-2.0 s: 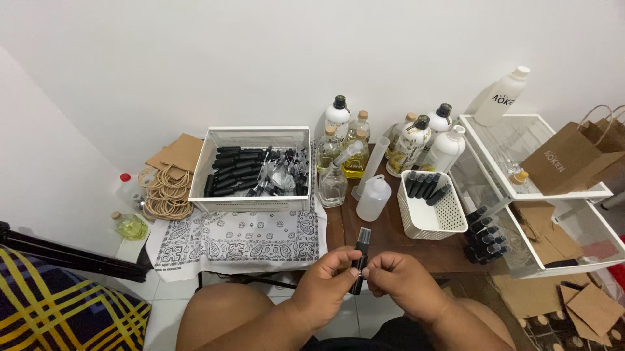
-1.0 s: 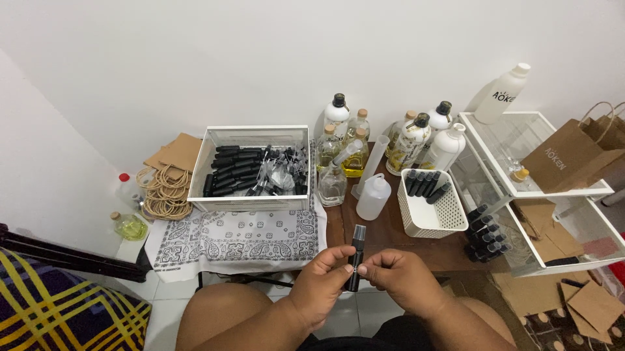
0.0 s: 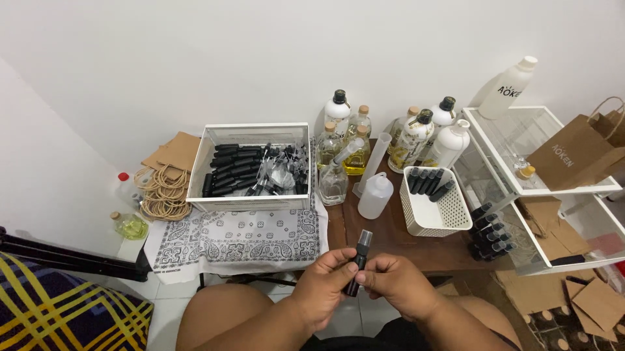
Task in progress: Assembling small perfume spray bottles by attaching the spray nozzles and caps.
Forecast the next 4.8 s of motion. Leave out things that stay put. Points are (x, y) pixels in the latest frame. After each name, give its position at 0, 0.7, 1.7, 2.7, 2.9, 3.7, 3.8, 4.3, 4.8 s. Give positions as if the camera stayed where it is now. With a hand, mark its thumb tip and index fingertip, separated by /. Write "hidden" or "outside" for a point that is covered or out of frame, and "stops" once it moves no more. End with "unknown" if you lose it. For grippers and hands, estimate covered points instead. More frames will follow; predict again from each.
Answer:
black spray bottle with clear cap: (358, 262) (355, 260) (357, 265) (350, 271) (349, 271) (415, 222) (416, 222) (500, 224) (499, 211)
left hand: (355, 266)/(354, 253) (354, 269)/(352, 253) (349, 267)/(352, 256) (346, 266)/(356, 258) (342, 268)/(353, 258) (283, 252)/(296, 245) (267, 247)/(279, 243) (272, 243)/(281, 241) (273, 242)/(285, 241)
right hand: (356, 275)/(369, 280) (356, 273)/(360, 283) (352, 280)/(357, 287) (348, 288)/(357, 294) (353, 284)/(356, 292) (408, 232)/(412, 225) (418, 227)/(415, 227) (495, 229)/(509, 216) (493, 214)/(504, 214)

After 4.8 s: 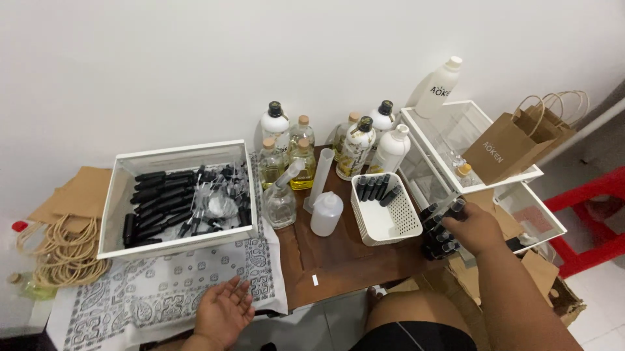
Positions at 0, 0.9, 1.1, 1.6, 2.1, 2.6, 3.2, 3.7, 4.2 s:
right hand: (445, 220)/(455, 217) (443, 230)/(441, 225) (440, 232)/(438, 225) (441, 234)/(437, 229) (443, 235)/(437, 230) (439, 235)/(434, 225) (422, 209)/(417, 201) (379, 328)/(356, 344) outside

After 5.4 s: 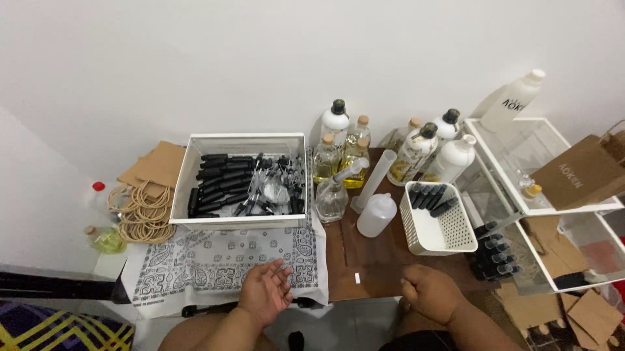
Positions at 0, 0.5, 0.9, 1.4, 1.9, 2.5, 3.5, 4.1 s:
small white label strip: (357, 278) (357, 278) (356, 280) (356, 278) (344, 281) (325, 284) (316, 278) (317, 284)
left hand: (269, 266)/(280, 262) (275, 266)/(287, 262) (276, 266)/(287, 262) (278, 267)/(289, 262) (302, 273)/(312, 274) (325, 281)/(324, 284) (317, 275)/(317, 280) (322, 283)/(321, 286)
right hand: (402, 283)/(411, 288) (369, 290)/(365, 275) (356, 286)/(354, 274) (356, 281)/(353, 274) (348, 285)/(346, 284) (328, 286)/(325, 283) (318, 277)/(318, 277) (317, 286)/(322, 287)

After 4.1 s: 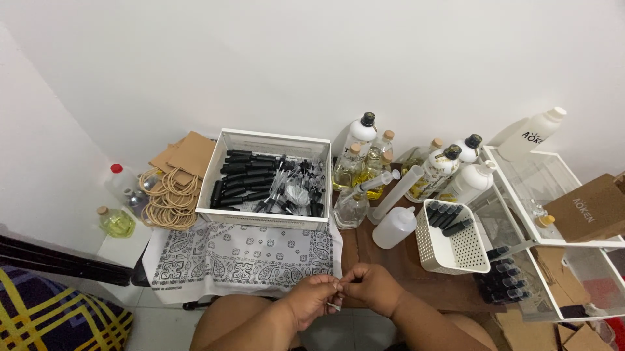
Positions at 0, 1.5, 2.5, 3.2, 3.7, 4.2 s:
small white label strip: (340, 285) (334, 276) stops
left hand: (341, 285)/(340, 288) (333, 272)/(332, 275) (328, 272)/(331, 272) (326, 272)/(330, 273) (329, 276)/(326, 275) (330, 275)/(322, 278)
right hand: (337, 287)/(343, 288) (338, 279)/(335, 276) (328, 272)/(331, 272) (329, 278)/(332, 278) (333, 277)/(329, 278) (335, 280)/(338, 284)

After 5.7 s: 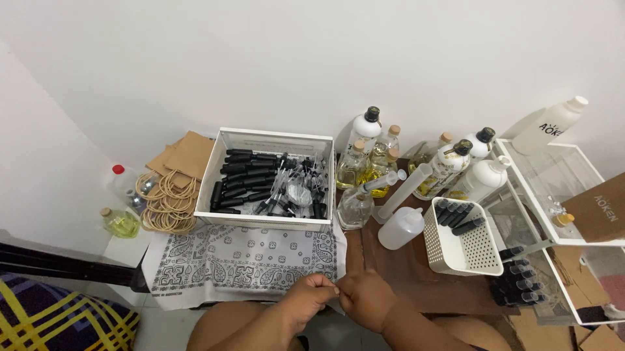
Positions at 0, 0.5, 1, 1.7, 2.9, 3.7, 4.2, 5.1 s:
small white label strip: (336, 286) (334, 281) (332, 279) hidden hidden (576, 229) hidden hidden
left hand: (338, 290)/(334, 292) (333, 279)/(332, 285) (332, 280)/(330, 283) (322, 274)/(331, 281) (307, 266)/(318, 268) (305, 264)/(316, 267) (308, 256)/(303, 280) (276, 265)/(283, 269)
right hand: (343, 294)/(345, 299) (339, 287)/(346, 296) (338, 287)/(340, 288) (377, 263)/(388, 271) (588, 242)/(581, 243) (578, 231)/(578, 232) (541, 261)/(541, 274) (442, 275)/(441, 265)

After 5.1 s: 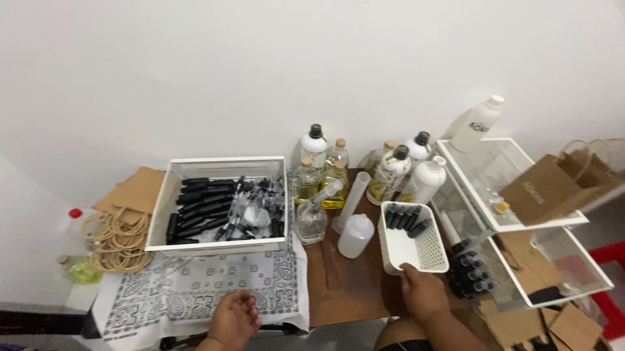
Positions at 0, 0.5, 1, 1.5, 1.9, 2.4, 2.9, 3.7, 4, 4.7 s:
black spray bottle with clear cap: (419, 228) (419, 228) (413, 226) (451, 210) (284, 286) (241, 278) (248, 281) (256, 287) (256, 287) (259, 277)
left hand: (239, 291)/(246, 294) (246, 290)/(253, 293) (251, 284)/(259, 288) (258, 282)/(268, 284) (278, 304)/(278, 288) (232, 278)/(254, 273) (248, 281)/(261, 283) (257, 287)/(269, 288) (258, 287)/(269, 288) (267, 273)/(269, 275)
right hand: (401, 276)/(400, 267) (420, 259)/(425, 248) (413, 228)/(420, 227) (475, 209)/(477, 196) (286, 276)/(294, 268) (263, 222)/(260, 215) (257, 221)/(262, 219) (267, 222)/(265, 217) (257, 213)/(261, 199) (266, 211)/(266, 214)

